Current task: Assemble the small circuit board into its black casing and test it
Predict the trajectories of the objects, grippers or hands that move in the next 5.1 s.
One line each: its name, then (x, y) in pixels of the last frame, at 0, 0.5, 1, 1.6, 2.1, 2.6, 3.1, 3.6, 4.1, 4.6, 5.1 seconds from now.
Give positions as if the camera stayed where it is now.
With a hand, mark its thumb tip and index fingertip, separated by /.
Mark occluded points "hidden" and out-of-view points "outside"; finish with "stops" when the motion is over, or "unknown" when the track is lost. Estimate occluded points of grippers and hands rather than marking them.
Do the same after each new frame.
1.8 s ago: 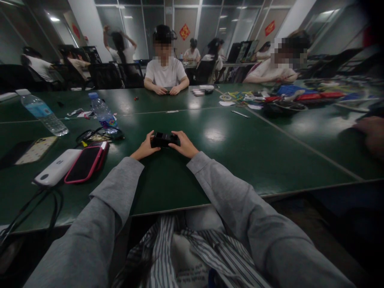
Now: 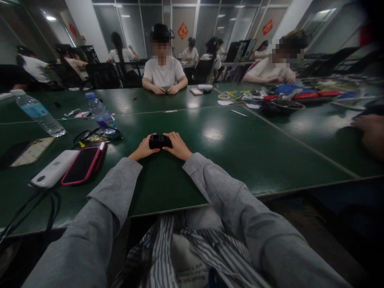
small green circuit board with display: hidden hidden (160, 135) (162, 135) (158, 138) (155, 141) (152, 144) stops
black plastic casing: (160, 142) (161, 139) (161, 139) (164, 139) (155, 141) (157, 141) (160, 137) (171, 134) (172, 136) (165, 139) (158, 140)
left hand: (159, 150)/(156, 134) (161, 145)/(152, 128) (159, 135)/(156, 129) (145, 132)/(157, 133) stops
right hand: (163, 148)/(162, 135) (161, 145)/(165, 136) (165, 134)/(159, 138) (166, 135)/(161, 137) (152, 147)/(157, 135) (155, 145)/(158, 135) (158, 141)/(161, 133) (176, 131)/(170, 134) (177, 133)/(170, 135) (165, 136)/(166, 136) (157, 143)/(160, 134)

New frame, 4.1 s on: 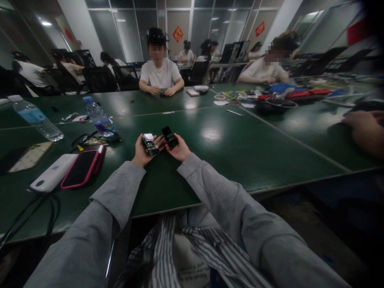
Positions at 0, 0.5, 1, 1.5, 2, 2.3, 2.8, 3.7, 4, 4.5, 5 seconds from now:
small green circuit board with display: (150, 144) (151, 145) (149, 146) (155, 143) (161, 139) (162, 139) (162, 139) (162, 139) (162, 139) (162, 139) (161, 135)
black plastic casing: (170, 137) (163, 140) (156, 141) (155, 143) (163, 141) (163, 141) (163, 141) (163, 141) (163, 141) (163, 140) (165, 134)
left hand: (143, 134)/(156, 135) (143, 134)/(155, 136) (144, 134)/(155, 136) (143, 132)/(159, 135) (155, 135)/(160, 136) (159, 137)/(157, 136) (159, 137)/(156, 136) (159, 137)/(157, 135) (158, 137)/(157, 134) (158, 137)/(157, 134) (149, 132)/(159, 135)
right hand: (174, 134)/(168, 136) (163, 137)/(164, 137) (155, 144)/(158, 135) (152, 148)/(155, 137) (167, 136)/(163, 138) (169, 135)/(163, 139) (169, 135)/(163, 139) (168, 135)/(163, 139) (168, 135)/(163, 139) (168, 136)/(164, 138) (166, 135)/(167, 132)

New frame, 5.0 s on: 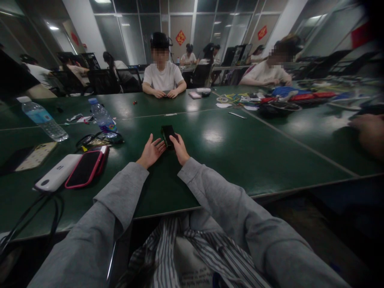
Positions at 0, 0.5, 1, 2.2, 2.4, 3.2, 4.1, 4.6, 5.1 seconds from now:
small green circuit board with display: (164, 137) (160, 141) (157, 145) (157, 145) (157, 145) (156, 148) (166, 139) stops
black plastic casing: (169, 136) (158, 144) (178, 138) (175, 138) (174, 138) (161, 142) (169, 141) stops
left hand: (152, 134)/(162, 137) (150, 135)/(163, 138) (149, 137)/(160, 136) (149, 137)/(160, 137) (149, 137)/(161, 137) (149, 136)/(163, 136) (119, 140)/(105, 138) (166, 142)/(159, 136) (161, 135)/(166, 136)
right hand: (170, 136)/(170, 134) (158, 149)/(160, 137) (181, 135)/(174, 136) (180, 134)/(174, 138) (179, 134)/(175, 138) (161, 146)/(163, 136) (173, 137)/(171, 137) stops

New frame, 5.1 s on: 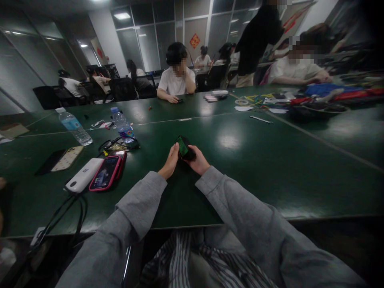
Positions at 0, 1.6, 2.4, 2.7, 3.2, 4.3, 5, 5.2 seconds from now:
small green circuit board with display: (182, 147) hidden (173, 151) (173, 152) (174, 151) (173, 152) (173, 154) (183, 148)
left hand: (177, 144)/(181, 144) (170, 141)/(182, 144) (164, 144)/(178, 143) (163, 144)/(177, 143) (164, 143)/(178, 143) (166, 142)/(177, 144) (167, 142)/(179, 143) (169, 137)/(181, 137)
right hand: (188, 145)/(187, 146) (177, 156)/(180, 144) (196, 143)/(193, 145) (194, 144)/(192, 146) (191, 144)/(190, 146) (181, 151)/(182, 142) (180, 152)/(182, 145) (187, 146)/(184, 148)

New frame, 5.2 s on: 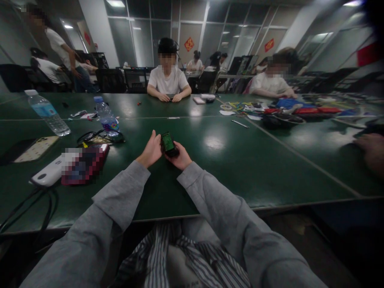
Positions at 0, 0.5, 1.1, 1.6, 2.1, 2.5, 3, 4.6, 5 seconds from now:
small green circuit board with display: (168, 142) (173, 141) (172, 142) (164, 144) (157, 146) (158, 147) (158, 147) hidden (172, 141)
left hand: (154, 131)/(167, 132) (157, 141)/(165, 141) (157, 141)/(165, 141) (154, 137)/(166, 141) (150, 138)/(163, 140) stops
right hand: (172, 141)/(169, 143) (177, 138)/(171, 141) (176, 139)/(170, 141) (162, 149)/(164, 140) (166, 144)/(170, 133) (180, 139)/(178, 141) (172, 142)/(173, 144) (164, 147)/(168, 140) (178, 138)/(171, 142)

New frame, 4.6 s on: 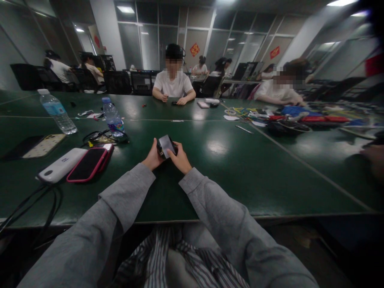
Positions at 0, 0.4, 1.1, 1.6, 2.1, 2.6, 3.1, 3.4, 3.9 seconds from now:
small green circuit board with display: hidden (175, 144) (174, 143) (167, 146) (160, 148) stops
black plastic casing: (167, 146) (177, 146) (175, 146) (165, 149) (177, 141) (183, 141) (175, 144) (173, 146) (167, 146)
right hand: (168, 150)/(172, 142) (181, 141)/(175, 144) (180, 143)/(176, 144) (165, 155)/(168, 142) (183, 139)/(179, 140) (189, 140)/(183, 141) (181, 141)/(180, 143) (178, 142)/(177, 143) (169, 147)/(173, 141)

